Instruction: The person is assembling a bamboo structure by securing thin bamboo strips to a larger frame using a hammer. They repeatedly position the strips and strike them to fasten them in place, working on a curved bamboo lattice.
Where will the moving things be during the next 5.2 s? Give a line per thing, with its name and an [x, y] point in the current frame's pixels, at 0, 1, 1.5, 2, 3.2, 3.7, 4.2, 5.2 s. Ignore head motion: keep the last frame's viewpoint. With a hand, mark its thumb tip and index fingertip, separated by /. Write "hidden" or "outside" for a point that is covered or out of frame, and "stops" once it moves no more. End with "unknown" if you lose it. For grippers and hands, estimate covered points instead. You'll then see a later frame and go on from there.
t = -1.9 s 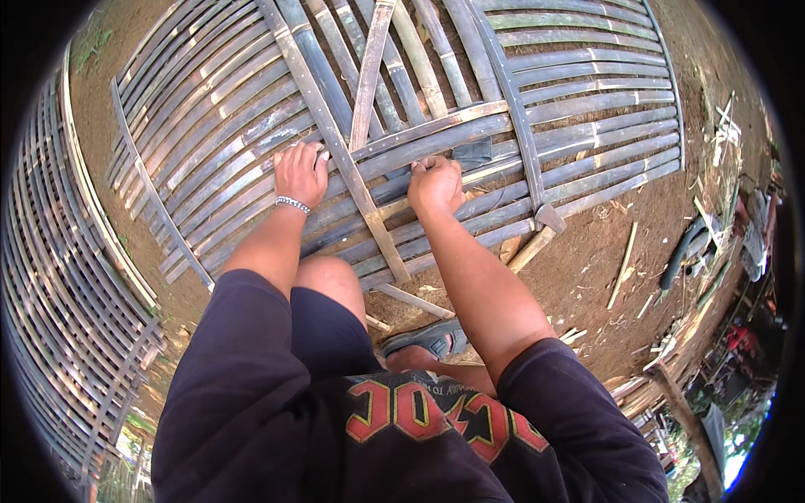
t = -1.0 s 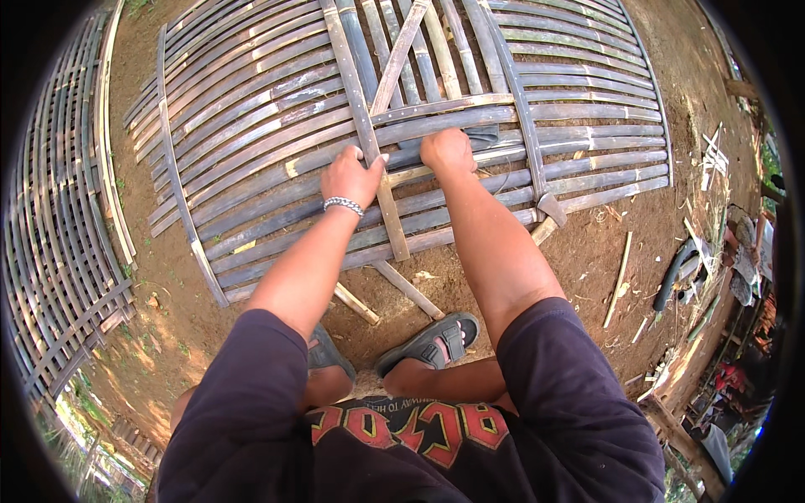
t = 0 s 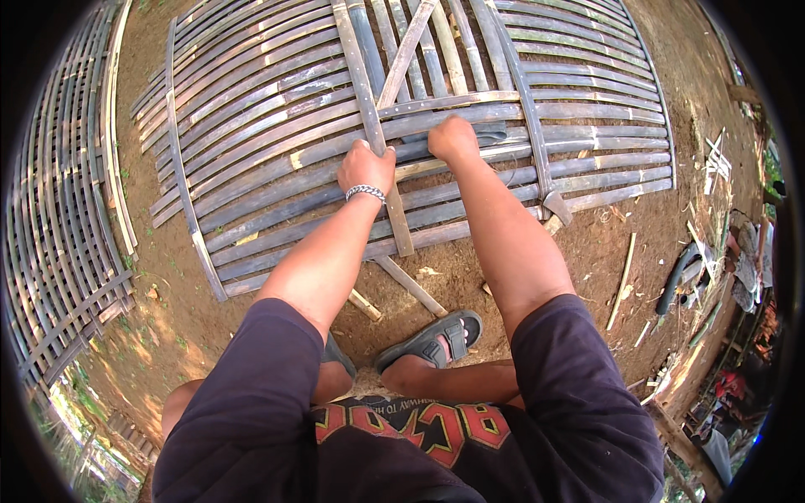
left hand: [391, 149]/[369, 155] [390, 149]/[368, 153] [391, 146]/[369, 150] [391, 147]/[369, 152] [403, 145]/[379, 135] [406, 142]/[403, 140] [413, 145]/[403, 147] [412, 157]/[408, 154]
right hand: [436, 131]/[442, 133] [417, 139]/[425, 151] [426, 133]/[435, 141] [427, 134]/[451, 134] [423, 123]/[420, 130] [429, 141]/[435, 120] [429, 143]/[427, 141] [430, 164]/[428, 145]

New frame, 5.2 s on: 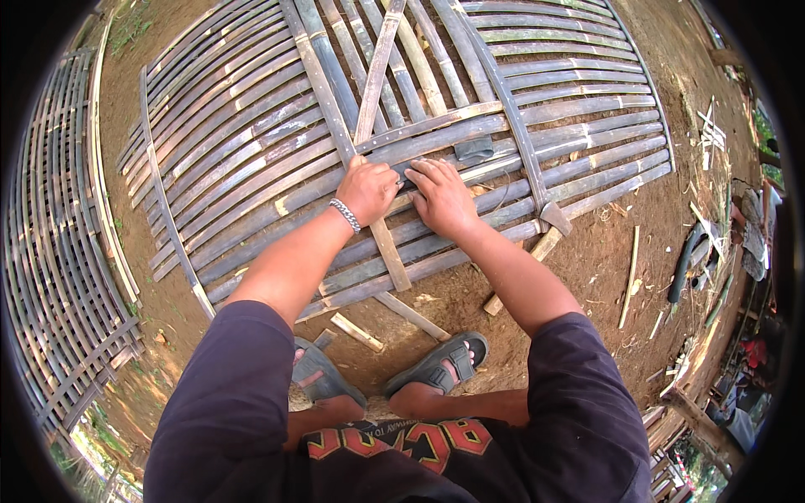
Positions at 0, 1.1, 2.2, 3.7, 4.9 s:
left hand: [396, 186]/[392, 183] [393, 185]/[390, 183] [375, 103]/[345, 109] [384, 102]/[353, 110] [426, 265]/[428, 261]
right hand: [416, 191]/[411, 172] [404, 178]/[405, 174] [384, 174]/[388, 168] [376, 176]/[391, 171] [428, 260]/[425, 265]

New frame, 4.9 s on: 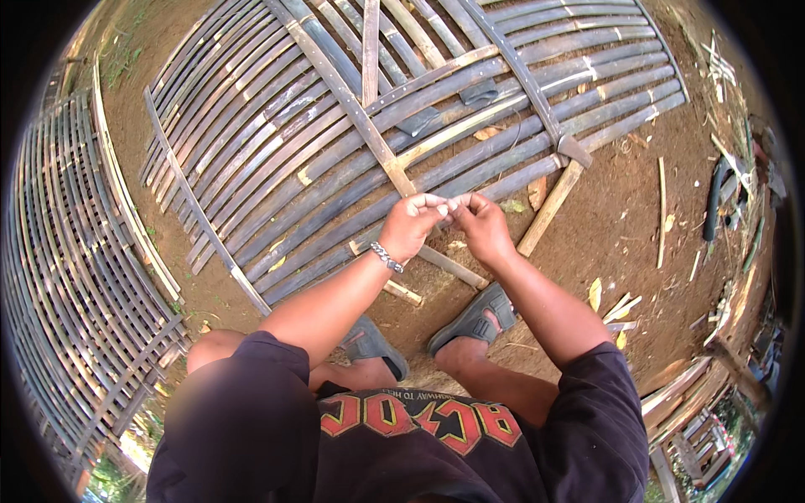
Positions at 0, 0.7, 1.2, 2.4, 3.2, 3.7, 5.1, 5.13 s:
wooden-handled hatchet hammer: [561, 186] [561, 186] [561, 186] [561, 186] [561, 186] [561, 186] [416, 131] [418, 131]
small metal nail: hidden hidden [385, 195] [412, 211] [361, 107] [363, 113] [379, 127] [378, 127]
left hand: [447, 209]/[449, 206] [358, 149]/[359, 150] [384, 167]/[396, 173] [408, 209]/[407, 208] [366, 107]/[364, 110] [367, 114]/[360, 114] [383, 125]/[379, 127] [383, 125]/[379, 127]
right hand: [449, 204]/[447, 210] [411, 221]/[412, 216] [409, 218]/[409, 206] [417, 219]/[418, 214] [419, 219]/[424, 205] [433, 219]/[436, 207] [427, 182]/[438, 158] [429, 185]/[439, 160]

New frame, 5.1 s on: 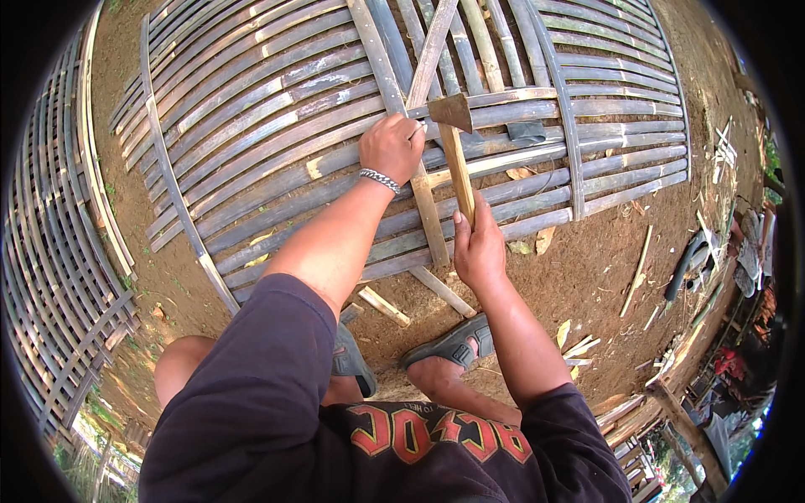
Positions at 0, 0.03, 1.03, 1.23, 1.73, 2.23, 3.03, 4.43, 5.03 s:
wooden-handled hatchet hammer: [454, 151] [454, 151] [447, 154] [456, 159] [457, 152] [474, 165] [498, 168] [512, 180] [472, 146]
left hand: [420, 132]/[414, 132] [420, 132]/[414, 132] [419, 132]/[413, 135] [419, 133]/[413, 135] [421, 133]/[415, 130] [421, 65]/[425, 55] [427, 78]/[438, 63] [429, 73]/[435, 55] [428, 75]/[431, 58]
right hand: [458, 213]/[473, 189] [458, 215]/[473, 191] [459, 221]/[468, 191] [457, 219]/[468, 190] [462, 218]/[475, 187] [471, 228]/[486, 198] [467, 219]/[484, 187] [461, 216]/[471, 207] [463, 213]/[476, 206]

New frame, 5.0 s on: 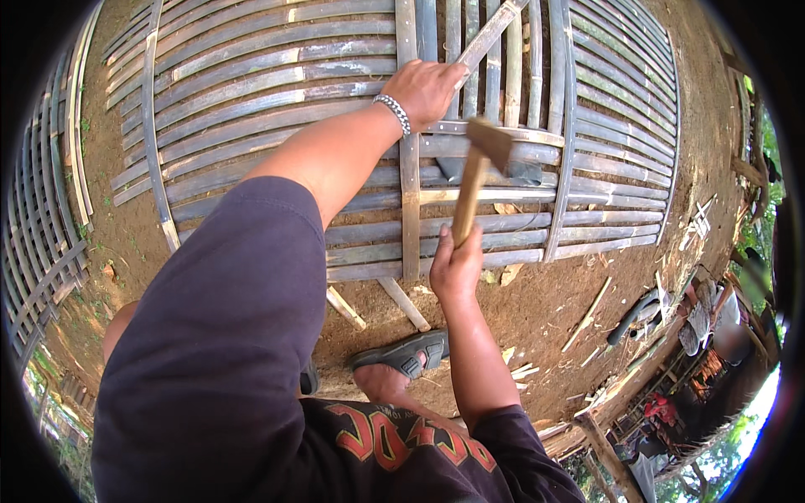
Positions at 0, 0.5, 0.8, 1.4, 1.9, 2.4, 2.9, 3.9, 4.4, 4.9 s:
wooden-handled hatchet hammer: [475, 174] [511, 204] [547, 211] [501, 189] [514, 193] [503, 197] [503, 219] [469, 206] [458, 196] [456, 171]
small metal nail: hidden hidden hidden hidden [455, 251] [440, 258] [416, 168] [432, 132] [432, 134] [436, 138]
left hand: [451, 88]/[460, 72] [449, 77]/[457, 62] [427, 123]/[451, 128] [423, 193]/[460, 208] [449, 252]/[451, 246] [439, 266]/[437, 263] [422, 171]/[418, 170] [434, 136]/[430, 131] [435, 137]/[428, 134] [435, 140]/[431, 138]
right hand: [446, 233]/[459, 229] [463, 246]/[477, 242] [464, 229]/[483, 225] [444, 247]/[464, 236] [458, 255]/[480, 251] [444, 257]/[464, 254] [446, 255]/[459, 259] [423, 259]/[442, 255] [429, 251]/[443, 243] [443, 234]/[462, 211]

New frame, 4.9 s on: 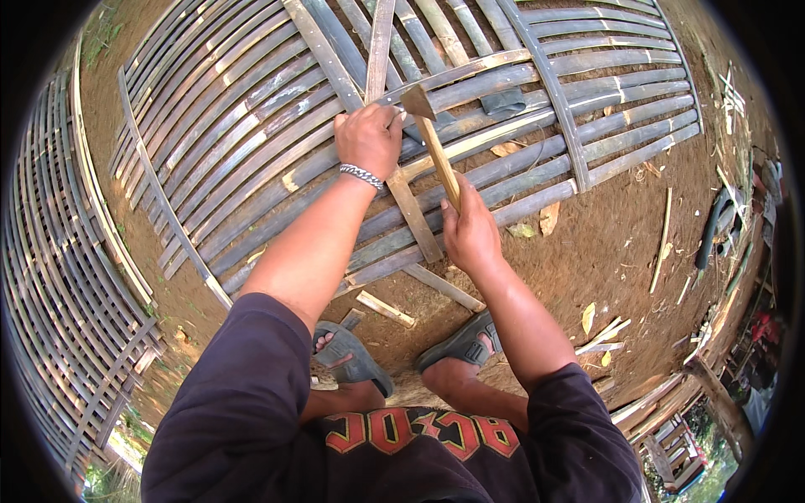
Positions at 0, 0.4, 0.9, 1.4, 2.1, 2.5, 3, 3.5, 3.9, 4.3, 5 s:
wooden-handled hatchet hammer: [431, 136] [447, 141] [433, 138] [464, 137] [447, 138] [457, 135] [523, 183] [476, 129] [489, 134] [667, 312] [572, 266]
left hand: [400, 117]/[395, 117] [399, 118]/[395, 117] [399, 119]/[395, 117] [358, 69]/[349, 50] [386, 57]/[386, 40] [385, 55]/[386, 39] [384, 57]/[388, 38] [382, 56]/[388, 40] [384, 57]/[387, 39] [379, 53]/[382, 35] [372, 179]/[367, 160]
right hand: [449, 203]/[457, 171] [454, 203]/[462, 169] [455, 205]/[461, 177] [465, 204]/[478, 174] [461, 200]/[469, 167] [460, 202]/[467, 176] [465, 200]/[476, 187] [464, 200]/[473, 200] [481, 202]/[495, 192] [641, 366]/[654, 356] [562, 318]/[581, 302]

